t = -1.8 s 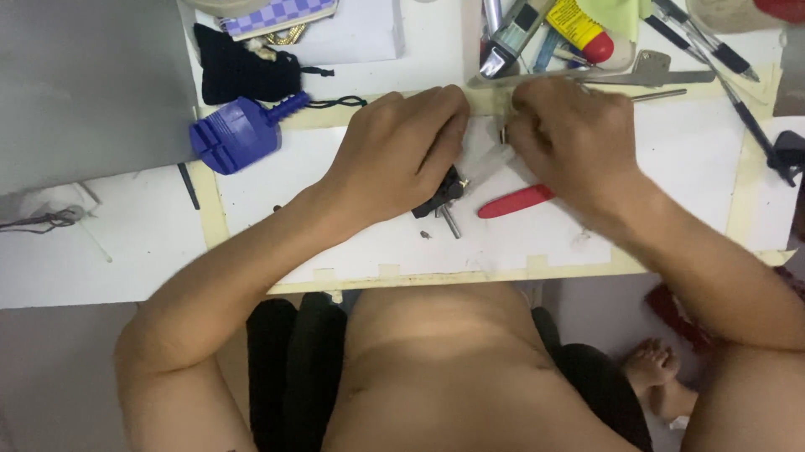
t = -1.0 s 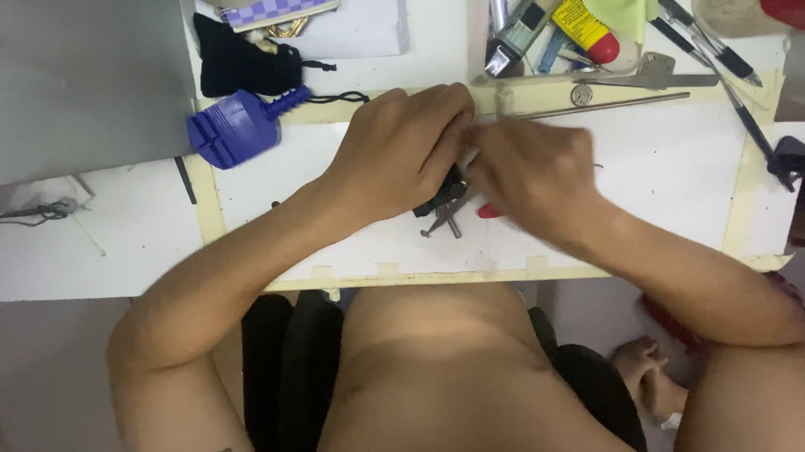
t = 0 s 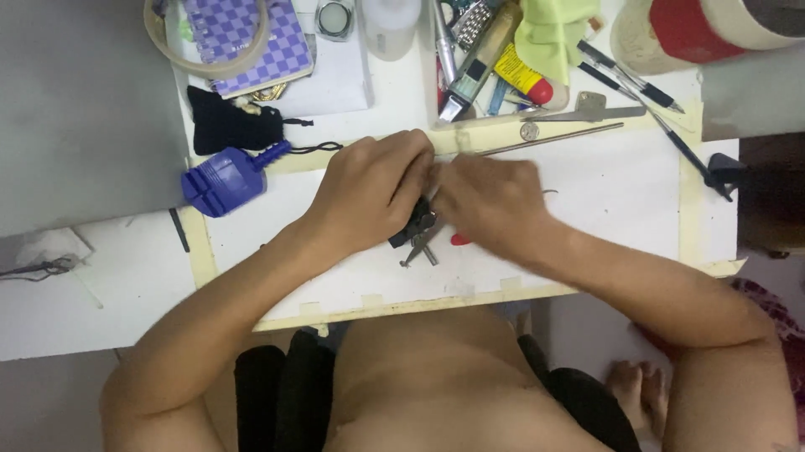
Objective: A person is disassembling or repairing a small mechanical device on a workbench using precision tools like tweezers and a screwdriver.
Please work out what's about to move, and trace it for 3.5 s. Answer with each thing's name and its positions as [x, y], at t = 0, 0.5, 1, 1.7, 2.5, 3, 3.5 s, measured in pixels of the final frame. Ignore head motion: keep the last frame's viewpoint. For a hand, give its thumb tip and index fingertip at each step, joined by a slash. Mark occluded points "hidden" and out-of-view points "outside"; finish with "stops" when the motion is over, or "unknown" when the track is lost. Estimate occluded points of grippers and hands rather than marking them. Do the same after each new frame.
flat metal needle file: [431, 232] [452, 209] [448, 211] [447, 213] [445, 213] [447, 212] [449, 206]

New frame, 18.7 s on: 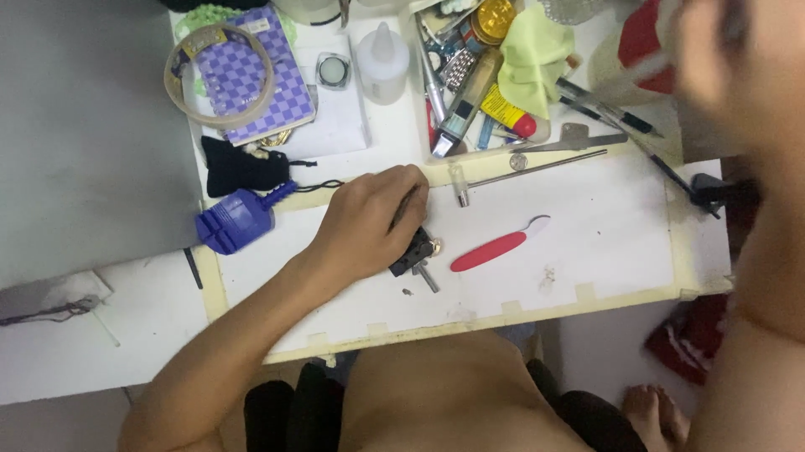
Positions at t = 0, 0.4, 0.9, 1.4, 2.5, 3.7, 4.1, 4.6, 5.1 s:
flat metal needle file: [635, 73] [482, 255] [454, 252] [448, 250] [455, 237] [457, 230] [452, 235] [450, 236] [442, 254]
left hand: [417, 194]/[414, 204] [415, 189]/[415, 202] [411, 190]/[414, 200] [421, 201]/[421, 206] [426, 196]/[433, 201] [413, 194]/[434, 181] stops
right hand: outside/[716, 15] [493, 208]/[476, 208] [486, 206]/[462, 204] [477, 205]/[454, 214] [457, 199]/[462, 202] [482, 182]/[469, 178] [471, 196]/[459, 180] [473, 186]/[454, 183] [448, 213]/[449, 203]

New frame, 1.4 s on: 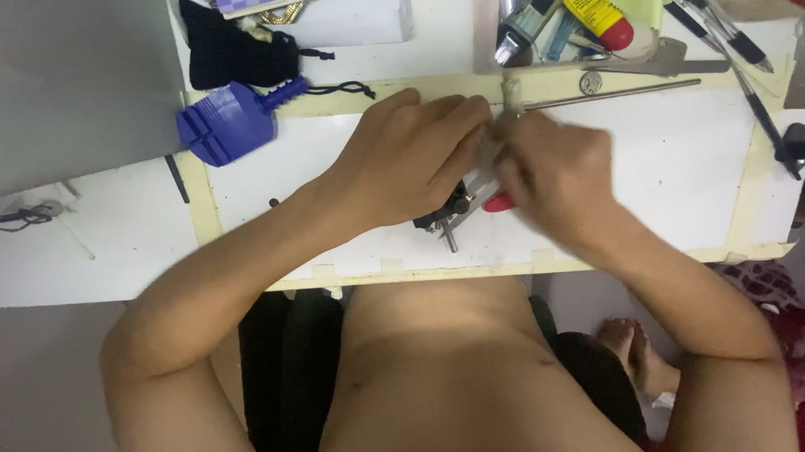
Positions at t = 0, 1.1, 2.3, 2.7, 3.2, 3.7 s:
flat metal needle file: [484, 193] [498, 180] [498, 170] [489, 175] [486, 175] [474, 197]
left hand: [471, 130]/[468, 136] [482, 124]/[483, 131] [459, 119]/[491, 105] [458, 124]/[494, 98] [462, 120]/[500, 91] [460, 124]/[495, 100]
right hand: [531, 141]/[499, 149] [511, 132]/[514, 136] [541, 112]/[526, 105] [521, 129]/[510, 105] [527, 116]/[503, 108] [488, 147]/[493, 135]

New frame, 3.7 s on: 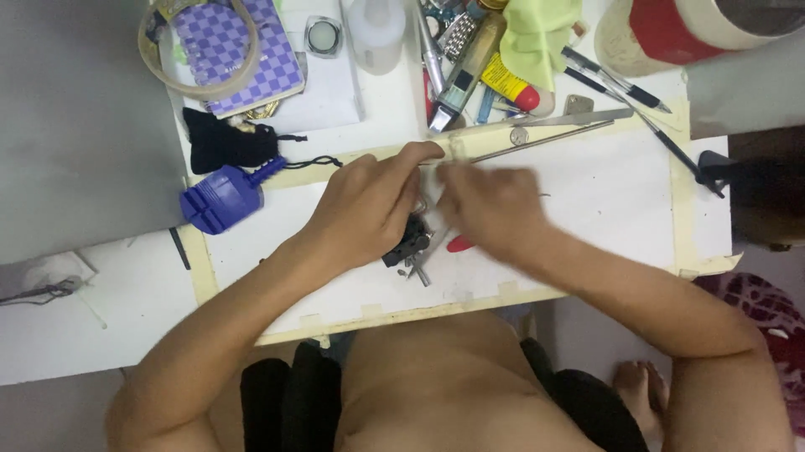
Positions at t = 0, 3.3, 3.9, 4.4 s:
flat metal needle file: [440, 236] [550, 212] [447, 233] [461, 212]
right hand: [447, 193]/[449, 183] [587, 128]/[586, 144] [451, 196]/[458, 192] [466, 178]/[469, 171]

